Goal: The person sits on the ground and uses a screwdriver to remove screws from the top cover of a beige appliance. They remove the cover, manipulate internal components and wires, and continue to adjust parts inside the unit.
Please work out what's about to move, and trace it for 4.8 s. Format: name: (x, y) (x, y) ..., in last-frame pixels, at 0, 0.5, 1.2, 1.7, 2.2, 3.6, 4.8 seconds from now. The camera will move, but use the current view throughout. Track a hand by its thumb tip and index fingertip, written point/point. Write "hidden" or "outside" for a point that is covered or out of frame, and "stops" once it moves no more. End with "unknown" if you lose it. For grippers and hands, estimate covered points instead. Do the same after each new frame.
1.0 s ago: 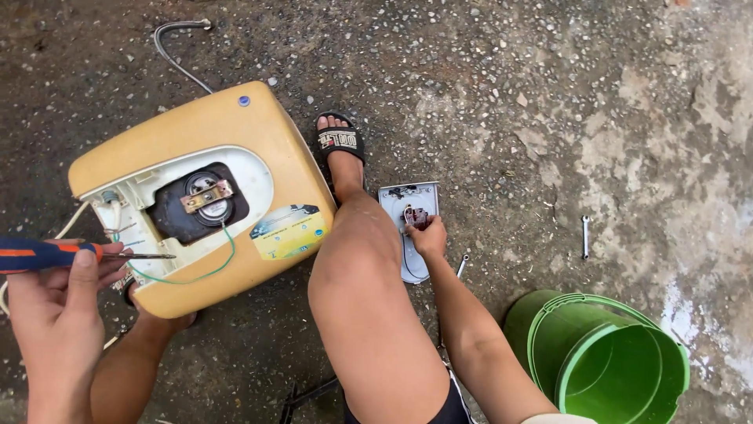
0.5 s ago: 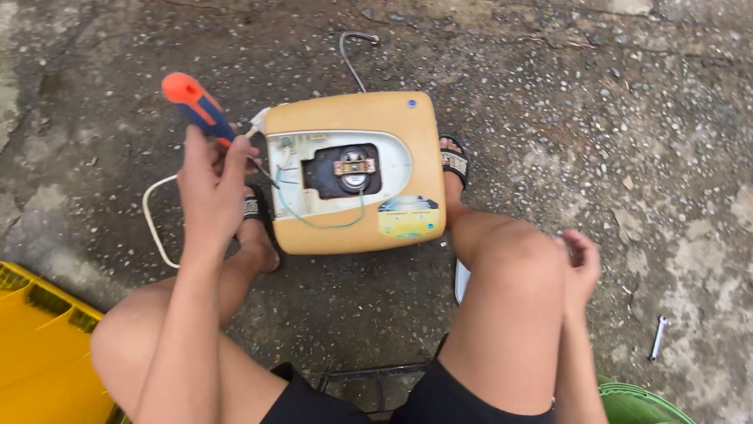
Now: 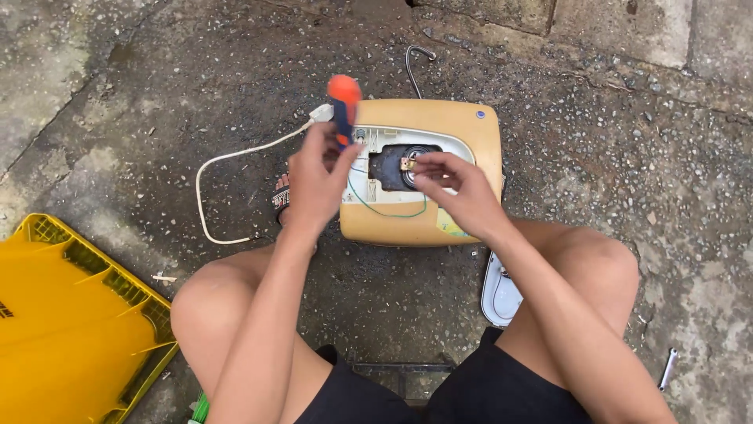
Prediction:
orange and blue screwdriver: (345, 124) (462, 133) (487, 153) (669, 226) (507, 319) (504, 311) (504, 311)
green wire: (382, 214) (382, 214) (337, 250) stops
small metal wrench: (512, 326) (512, 326) (512, 326) (512, 326) (512, 326) (579, 324) (421, 158)
left hand: (362, 147)/(344, 136) (325, 166)/(319, 162) (329, 203)/(340, 192) (356, 226)/(367, 195) (335, 242)/(357, 196) (353, 227)/(362, 192) (407, 164)/(411, 168)
right hand: (416, 185)/(421, 159) (455, 117)/(445, 130) (467, 156)/(474, 155) (660, 244)/(699, 245) (505, 326)/(504, 327) (577, 320)/(571, 317) (434, 161)/(427, 161)

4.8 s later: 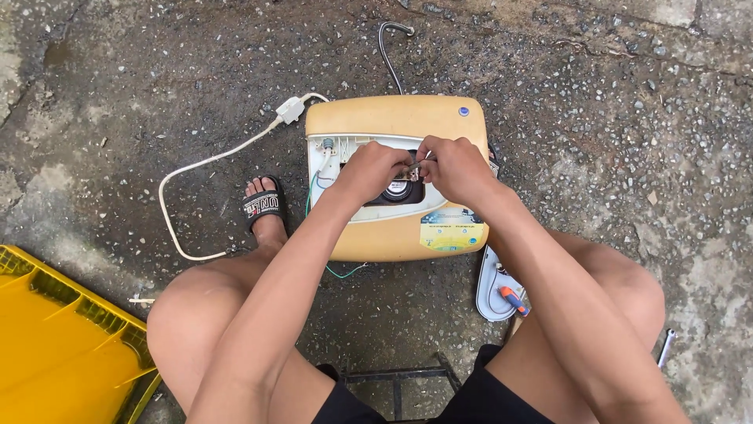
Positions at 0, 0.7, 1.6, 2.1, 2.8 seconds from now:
orange and blue screwdriver: (518, 304) (518, 304) (518, 304) (508, 307) (497, 310)
small metal wrench: (415, 165) (418, 166) (418, 151) (408, 153) (386, 154)
left hand: (401, 167)/(406, 170) (396, 168)/(400, 171) (403, 166)/(402, 165) (396, 167)/(392, 167) (399, 169)/(388, 171)
right hand: (430, 165)/(423, 165) (428, 170)/(424, 179) (425, 142)/(433, 144) (438, 167)/(444, 148) (485, 315)/(497, 306)

